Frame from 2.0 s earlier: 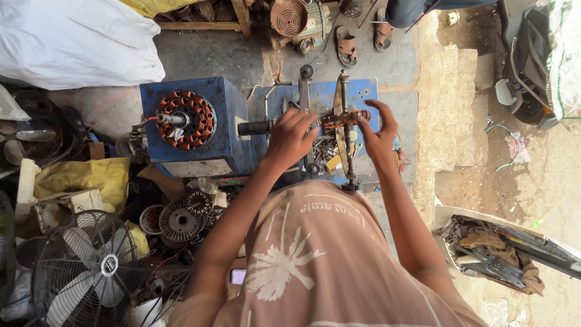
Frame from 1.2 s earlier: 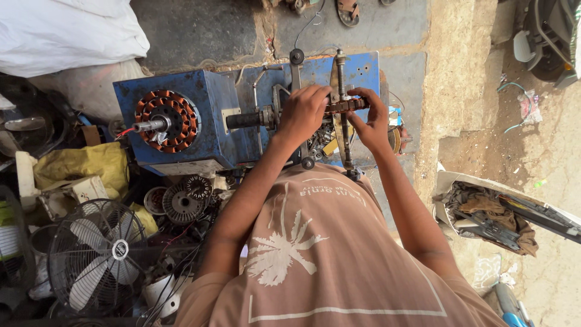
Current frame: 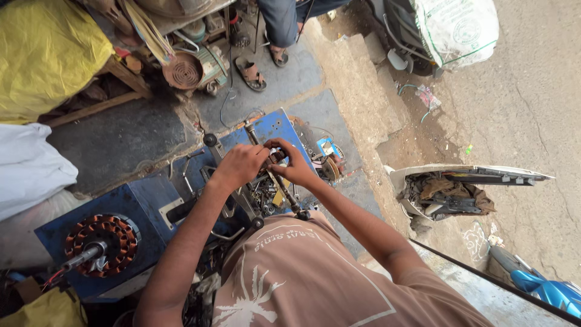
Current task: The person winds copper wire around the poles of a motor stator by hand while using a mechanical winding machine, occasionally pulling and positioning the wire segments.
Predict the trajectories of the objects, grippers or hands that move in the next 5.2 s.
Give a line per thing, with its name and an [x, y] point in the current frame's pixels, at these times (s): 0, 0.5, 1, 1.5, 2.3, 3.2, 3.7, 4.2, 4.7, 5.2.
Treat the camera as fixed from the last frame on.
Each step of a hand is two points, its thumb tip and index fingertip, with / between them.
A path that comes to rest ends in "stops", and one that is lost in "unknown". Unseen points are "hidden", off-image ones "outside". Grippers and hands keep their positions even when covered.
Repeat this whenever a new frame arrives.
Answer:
copper-wound ring stator without shaft: [271, 160] [282, 151] [266, 163] [266, 171] [262, 176] [263, 175] [265, 172] stops
left hand: [263, 158]/[263, 157] [265, 162]/[256, 151] [249, 169]/[247, 171] [253, 161]/[250, 164] [259, 194]/[253, 188] [245, 232]/[241, 230] [245, 191]/[242, 183] [230, 211]/[216, 194] [243, 190]/[238, 176] [265, 181]/[265, 182]
right hand: [271, 168]/[268, 145] [287, 160]/[291, 131] [271, 169]/[265, 151] [272, 175]/[261, 165] [275, 172]/[267, 165] [278, 170]/[270, 165] [277, 168]/[269, 163] [277, 167]/[270, 162] [277, 168]/[269, 162] [279, 160]/[267, 161]

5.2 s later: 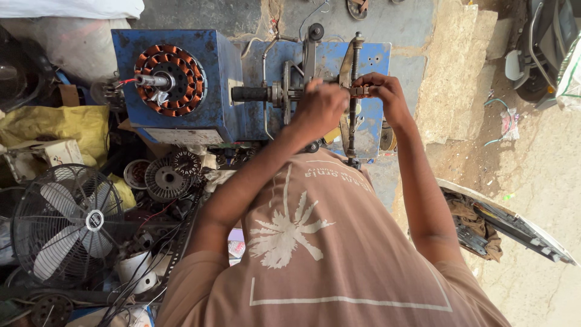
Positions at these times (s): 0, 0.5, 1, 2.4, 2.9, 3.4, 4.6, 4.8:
copper-wound ring stator without shaft: [354, 92] [357, 92] [357, 91] [345, 91] [337, 94] [337, 92] [347, 90] [347, 90]
left hand: [345, 101]/[344, 103] [335, 115]/[333, 118] [343, 55]/[338, 55] unknown
right hand: [372, 89]/[358, 83] [350, 109]/[348, 99] [348, 118]/[354, 104] [367, 75]/[356, 76] [349, 87]/[338, 89] [353, 74]/[340, 78] [360, 55]/[352, 63] [354, 58]/[350, 61]

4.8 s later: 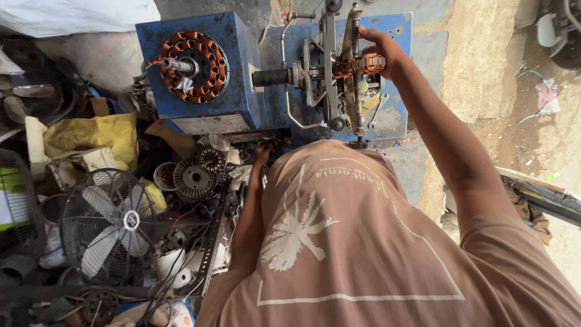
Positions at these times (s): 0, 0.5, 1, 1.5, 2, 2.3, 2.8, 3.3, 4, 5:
copper-wound ring stator without shaft: [360, 65] [358, 63] [356, 64] [358, 63] [358, 63] [354, 65] [350, 66] [348, 68] [351, 69] [352, 73]
left hand: [277, 135]/[275, 137] [279, 132]/[280, 132] [196, 136]/[201, 128] [145, 89]/[154, 79] [151, 93]/[157, 84] [147, 89]/[156, 79] [144, 82]/[148, 73] [143, 83]/[150, 75] [145, 88]/[152, 78] [148, 90]/[151, 81]
right hand: [364, 30]/[359, 36] [363, 27]/[358, 36] [361, 26]/[356, 35] [359, 28]/[356, 36] [361, 29]/[357, 32] [349, 65]/[343, 39] [352, 40]/[349, 35] [349, 39]/[347, 35] [351, 41]/[351, 37] [351, 51]/[346, 50]

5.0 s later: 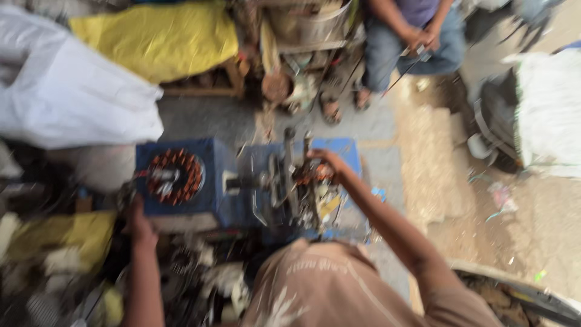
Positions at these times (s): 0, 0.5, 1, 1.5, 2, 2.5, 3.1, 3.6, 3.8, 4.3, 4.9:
left hand: [137, 196]/[141, 188] [135, 194]/[142, 190] [135, 194]/[144, 190] [134, 195]/[143, 190] [133, 196]/[143, 190] [131, 197]/[136, 192] [131, 197]/[132, 196] [131, 198]/[133, 194] stops
right hand: [310, 157]/[309, 156] [310, 148]/[310, 146] [308, 145]/[309, 143] stops

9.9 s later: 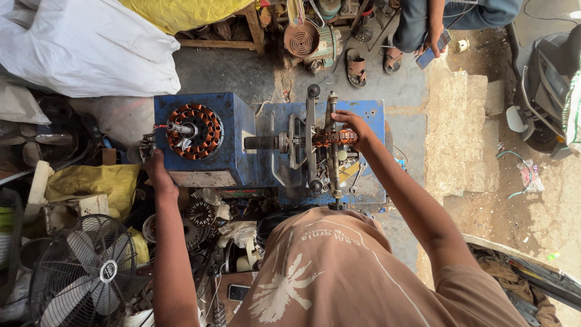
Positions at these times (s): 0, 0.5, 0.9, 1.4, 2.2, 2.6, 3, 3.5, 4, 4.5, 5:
copper-wound ring stator without shaft: [335, 138] [335, 138] [335, 139] [335, 139] [338, 140] [344, 135] [353, 132] [354, 129] [351, 130] [345, 131] [345, 129]
left hand: [157, 152]/[157, 146] [157, 153]/[163, 149] [157, 153]/[165, 150] [158, 153]/[165, 148] [157, 159]/[159, 156] [282, 148]/[282, 148] [334, 143]/[332, 142] [344, 141]/[340, 142] [342, 121]/[337, 115] [338, 105]/[335, 110] [340, 162]/[343, 149]
right hand: [334, 115]/[333, 112] [333, 115]/[333, 113] [333, 116]/[332, 113] [334, 115]/[333, 113] [329, 157]/[349, 134] [345, 145]/[361, 124] [375, 132]/[373, 123] [355, 147]/[358, 136] [347, 153]/[352, 136] [348, 127]/[347, 123] [349, 123]/[350, 117]

